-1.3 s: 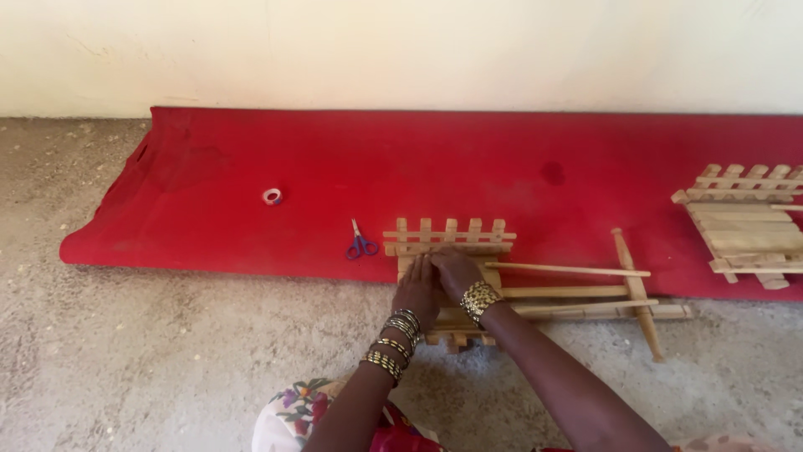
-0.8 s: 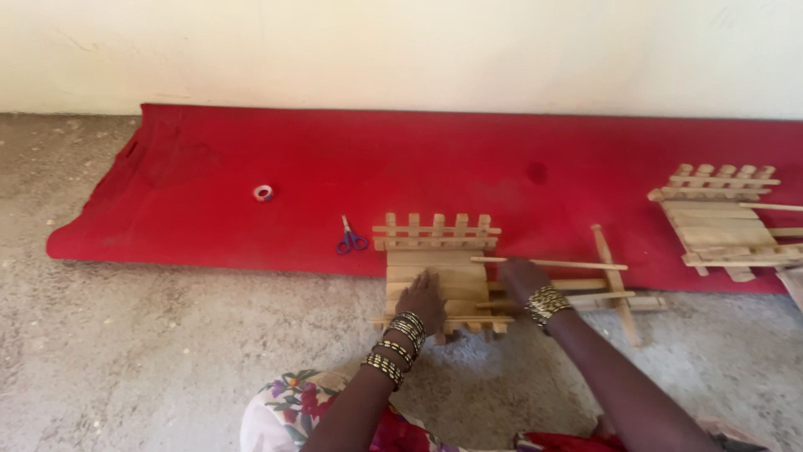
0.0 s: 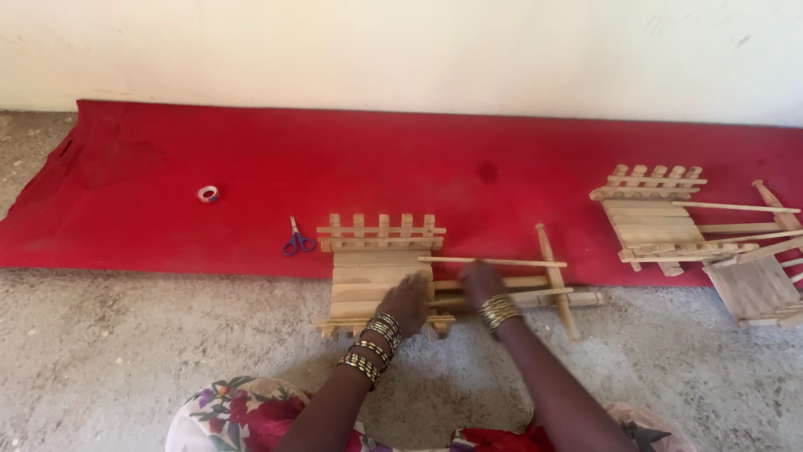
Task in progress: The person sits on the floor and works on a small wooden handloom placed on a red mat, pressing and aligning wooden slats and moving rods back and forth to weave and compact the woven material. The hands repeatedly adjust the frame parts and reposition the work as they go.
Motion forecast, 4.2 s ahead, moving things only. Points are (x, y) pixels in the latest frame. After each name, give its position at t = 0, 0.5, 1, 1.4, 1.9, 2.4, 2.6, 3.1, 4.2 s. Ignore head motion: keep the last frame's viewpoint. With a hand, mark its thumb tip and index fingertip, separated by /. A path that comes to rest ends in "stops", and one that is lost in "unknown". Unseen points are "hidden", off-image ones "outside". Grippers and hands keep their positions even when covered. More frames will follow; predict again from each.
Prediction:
left hand: (423, 304)/(422, 280) (420, 300)/(418, 274) (417, 298)/(413, 282) (413, 299)/(411, 288) (421, 301)/(426, 293) (420, 305)/(426, 295) (419, 302)/(425, 294) (420, 301)/(425, 294) (443, 298)/(430, 263)
right hand: (466, 275)/(467, 284) (514, 268)/(516, 275) (487, 275)/(490, 286) (431, 302)/(429, 302) (509, 281)/(519, 292) (459, 300)/(458, 303) (517, 277)/(524, 285) (482, 291)/(485, 306) (509, 255)/(513, 269)

